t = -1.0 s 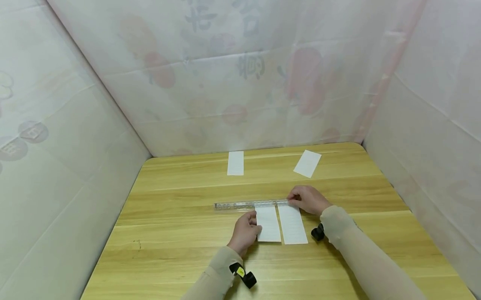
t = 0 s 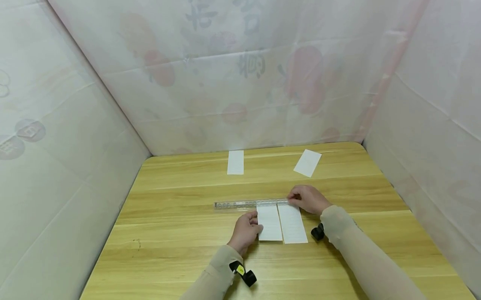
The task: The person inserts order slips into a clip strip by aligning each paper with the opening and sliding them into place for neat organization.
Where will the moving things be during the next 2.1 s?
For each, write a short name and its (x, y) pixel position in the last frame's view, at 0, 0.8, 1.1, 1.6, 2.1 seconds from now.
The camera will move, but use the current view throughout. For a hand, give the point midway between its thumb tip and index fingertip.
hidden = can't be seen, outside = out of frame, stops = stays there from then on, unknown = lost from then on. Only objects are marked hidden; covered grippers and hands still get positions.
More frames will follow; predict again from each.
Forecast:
left hand: (267, 220) (262, 213) (275, 220) (278, 228) (273, 222)

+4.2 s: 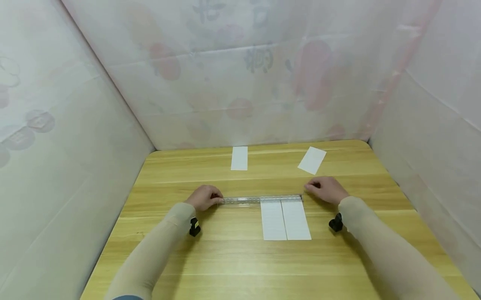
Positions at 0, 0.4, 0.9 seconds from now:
right hand: (313, 188) (332, 172) (325, 168)

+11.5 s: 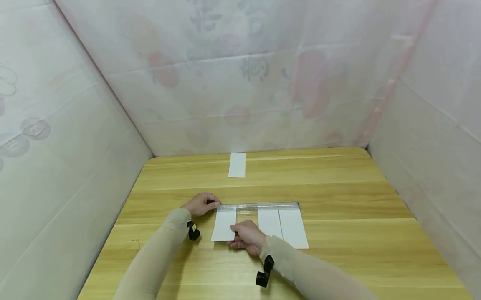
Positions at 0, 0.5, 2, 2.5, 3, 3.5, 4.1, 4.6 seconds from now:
right hand: (235, 231) (235, 230) (241, 227) stops

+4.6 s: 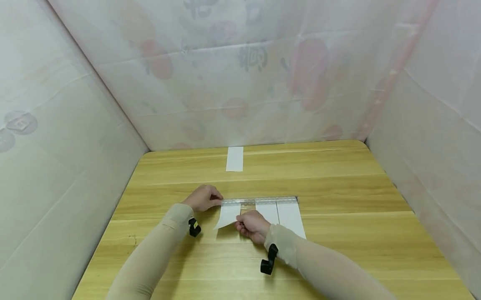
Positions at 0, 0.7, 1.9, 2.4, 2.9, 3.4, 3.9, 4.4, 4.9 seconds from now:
white paper order slip: (229, 214) (233, 213) (236, 214) (238, 213) (238, 214) (237, 215) (238, 213) stops
right hand: (242, 222) (245, 221) (249, 219) (251, 219) (251, 219) (251, 222) (252, 220) stops

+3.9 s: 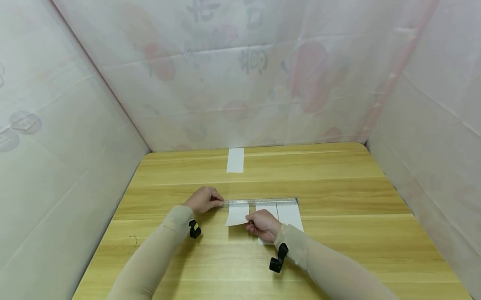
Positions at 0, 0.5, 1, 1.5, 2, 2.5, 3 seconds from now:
right hand: (252, 221) (253, 221) (254, 220) (256, 220) (256, 221) (258, 220) (261, 223)

